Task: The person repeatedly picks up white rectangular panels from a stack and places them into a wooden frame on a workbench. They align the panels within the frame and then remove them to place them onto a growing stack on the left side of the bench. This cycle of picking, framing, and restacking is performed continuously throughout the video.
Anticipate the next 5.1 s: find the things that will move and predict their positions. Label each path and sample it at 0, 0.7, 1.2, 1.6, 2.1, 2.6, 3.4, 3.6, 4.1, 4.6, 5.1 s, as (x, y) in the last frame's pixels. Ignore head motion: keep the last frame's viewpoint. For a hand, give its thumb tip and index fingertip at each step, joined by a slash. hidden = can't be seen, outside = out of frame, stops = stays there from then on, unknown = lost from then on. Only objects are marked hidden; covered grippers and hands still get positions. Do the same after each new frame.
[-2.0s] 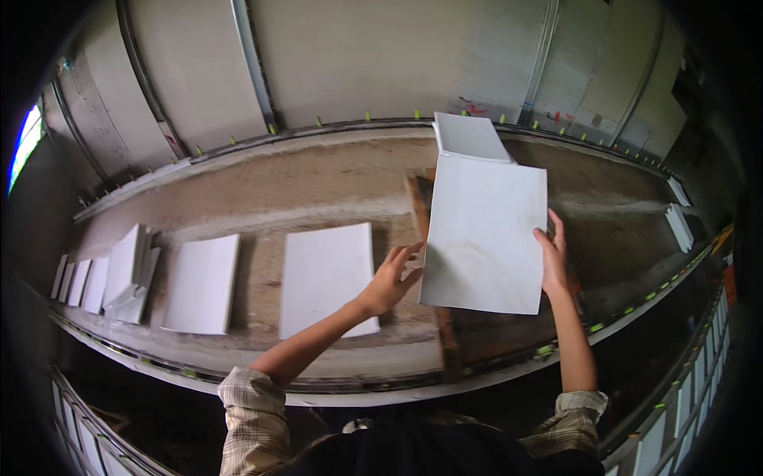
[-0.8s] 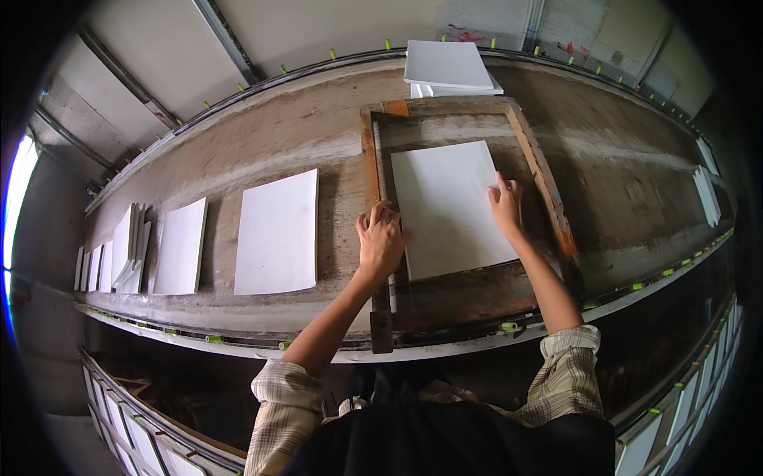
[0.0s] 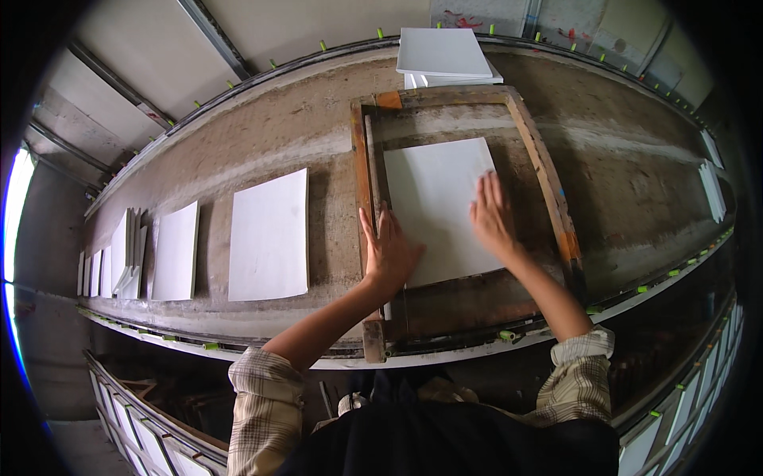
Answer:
wooden frame: (463, 214) (463, 214) (463, 214) (463, 214) (465, 204) (560, 199) (573, 193) (589, 197) (599, 195) (550, 170) (550, 170)
left hand: (415, 246)/(393, 214) (433, 179)/(407, 152) (460, 267)/(450, 222) (427, 247)/(419, 200) (384, 220)/(362, 194) (489, 202)/(473, 171) (507, 208)/(501, 188) (527, 206)/(521, 179) (536, 209)/(541, 197) (542, 251)/(540, 234) (258, 337)/(245, 327)
right hand: (471, 206)/(480, 179) (451, 169)/(460, 144) (455, 245)/(455, 209) (506, 214)/(510, 181) (557, 205)/(567, 171) (618, 185)/(618, 158) (618, 203)/(625, 180) (632, 204)/(636, 184) (637, 220)/(645, 202) (627, 222)/(630, 199) (349, 315)/(327, 298)

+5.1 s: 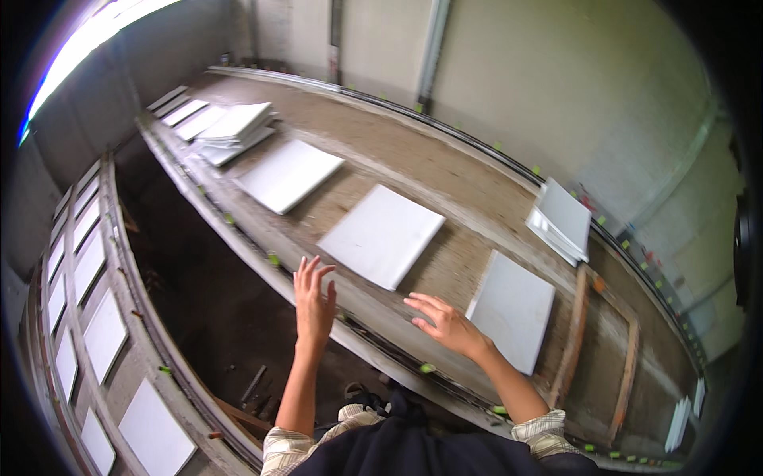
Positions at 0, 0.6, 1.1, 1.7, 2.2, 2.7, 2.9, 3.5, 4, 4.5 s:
white rectangular panel: (236, 120) (236, 120) (236, 120) (236, 120) (236, 125) (243, 128) (261, 122) (396, 205) (467, 293) (509, 339)
left hand: (332, 284)/(333, 269) (308, 285)/(302, 261) (301, 281)/(290, 271) (222, 183)/(220, 176) (213, 142)/(205, 135) (216, 132)/(214, 130) (228, 127)/(231, 130) (333, 193)/(344, 184) (414, 273)/(425, 258) (469, 313)/(477, 299)
right hand: (416, 324)/(411, 302) (345, 305)/(345, 275) (352, 295)/(348, 271) (281, 186)/(280, 181) (247, 135)/(254, 131) (247, 128)/(259, 132) (255, 121)/(268, 122) (387, 233)/(422, 239) (467, 344)/(485, 341) (518, 392)/(528, 392)

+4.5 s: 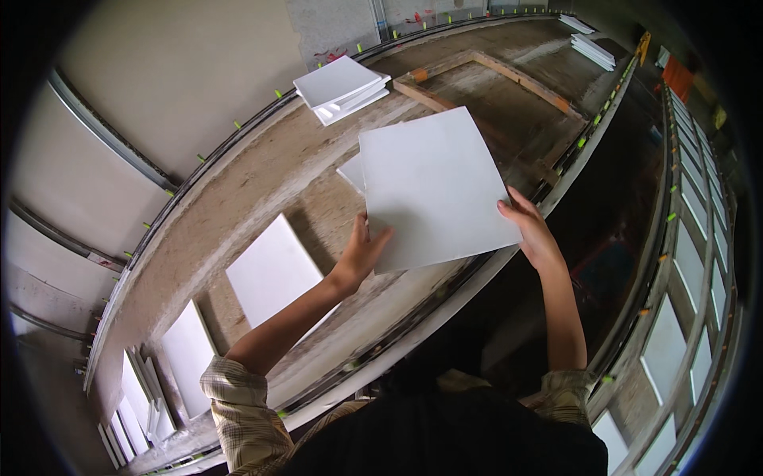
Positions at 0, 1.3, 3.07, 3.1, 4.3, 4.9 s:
white rectangular panel: (434, 190) (498, 99) (490, 122) (490, 122) (495, 132) (496, 116)
left hand: (391, 228)/(377, 212) (480, 133)/(452, 115) (485, 147)/(479, 145) (485, 147)/(479, 145) (472, 106)/(442, 95) (531, 144)/(497, 121)
right hand: (499, 202)/(500, 188) (534, 90)/(529, 77) (504, 116)/(500, 101) (504, 116)/(500, 101) (465, 99)/(453, 89) (516, 130)/(503, 107)

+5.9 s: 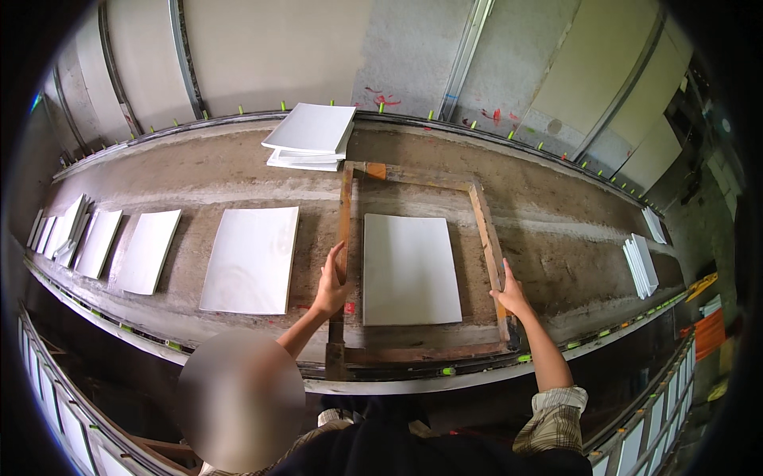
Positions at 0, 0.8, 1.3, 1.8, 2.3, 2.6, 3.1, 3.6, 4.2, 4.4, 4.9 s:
wooden frame: (420, 264) (514, 263) (526, 275) (530, 275) (495, 251) stops
left hand: (347, 283)/(341, 241) (463, 270)/(467, 247) (469, 287)/(481, 276) (483, 288)/(485, 271) (435, 311)/(430, 281) (259, 329)/(239, 310) (215, 346)/(186, 343) (125, 329)/(125, 327) (97, 318)/(92, 313) (82, 308)/(77, 303) (61, 252)/(67, 255)
right hand: (492, 291)/(508, 256) (560, 279)/(566, 259) (568, 296)/(574, 277) (575, 297)/(580, 282) (530, 303)/(527, 287) (357, 335)/(342, 318) (259, 340)/(245, 312) (187, 307)/(176, 285) (121, 303)/(116, 297) (108, 289)/(103, 284) (75, 239)/(79, 235)

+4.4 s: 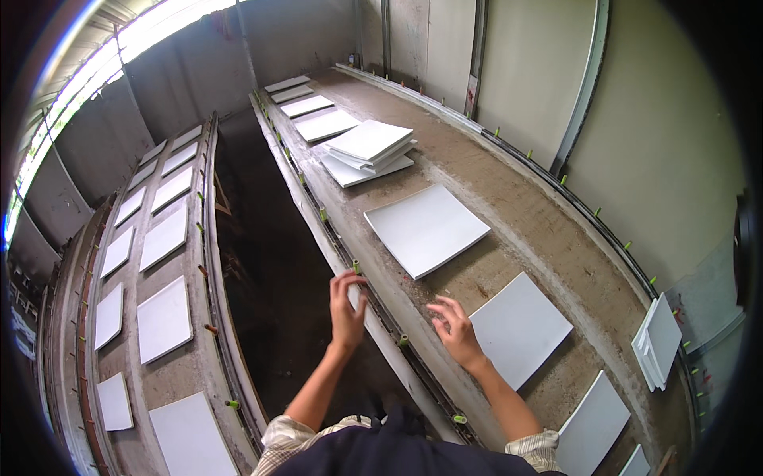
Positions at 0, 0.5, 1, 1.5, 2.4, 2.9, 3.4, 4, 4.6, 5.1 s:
stack of white panels: (371, 149) (371, 149) (368, 146) (387, 130) (620, 456) outside outside (633, 465) (626, 474) (626, 474)
white rectangular panel: (371, 139) (371, 139) (371, 139) (388, 125) (631, 463) outside outside (644, 468) outside hidden
left hand: (365, 292)/(364, 281) (345, 160)/(345, 166) (360, 153)/(358, 170) (376, 150)/(386, 156) (596, 465)/(587, 454) outside outside (618, 464)/(621, 456) (648, 468)/(640, 462) unknown
right hand: (437, 321)/(434, 307) (392, 178)/(395, 176) (380, 156)/(406, 169) (405, 151)/(433, 142) outside outside outside outside outside unknown

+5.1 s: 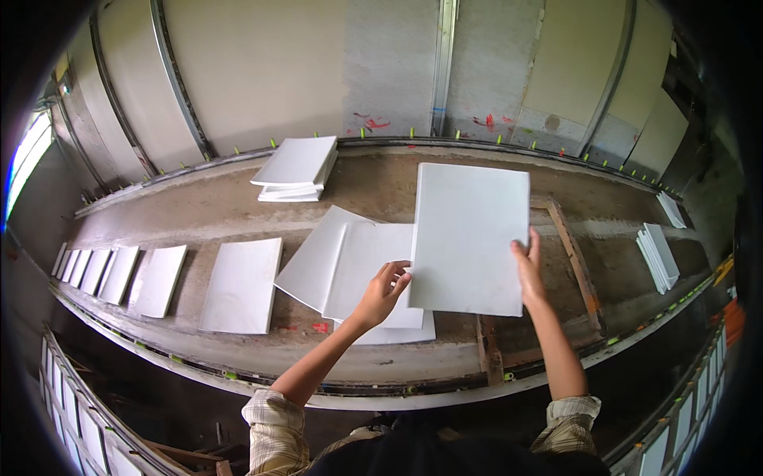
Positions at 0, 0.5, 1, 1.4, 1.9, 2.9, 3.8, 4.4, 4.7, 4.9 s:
white rectangular panel: (470, 239) (535, 267) (518, 277) (517, 280) (520, 281) (526, 282) (516, 287) (528, 281) stops
left hand: (408, 273)/(407, 269) (470, 297)/(470, 288) (485, 296)/(479, 293) (487, 300)/(482, 296) (482, 302)/(481, 297) (505, 321)/(486, 291) (499, 245)/(476, 227) (529, 337)/(519, 295) (527, 330)/(517, 294) (486, 308)/(482, 277)
right hand: (513, 243)/(528, 229) (564, 267)/(570, 252) (537, 269)/(540, 254) (536, 273)/(541, 259) (532, 278)/(542, 268) (524, 295)/(530, 274) (522, 236)/(525, 225) (526, 310)/(531, 282) (527, 303)/(529, 279) (565, 288)/(570, 264)

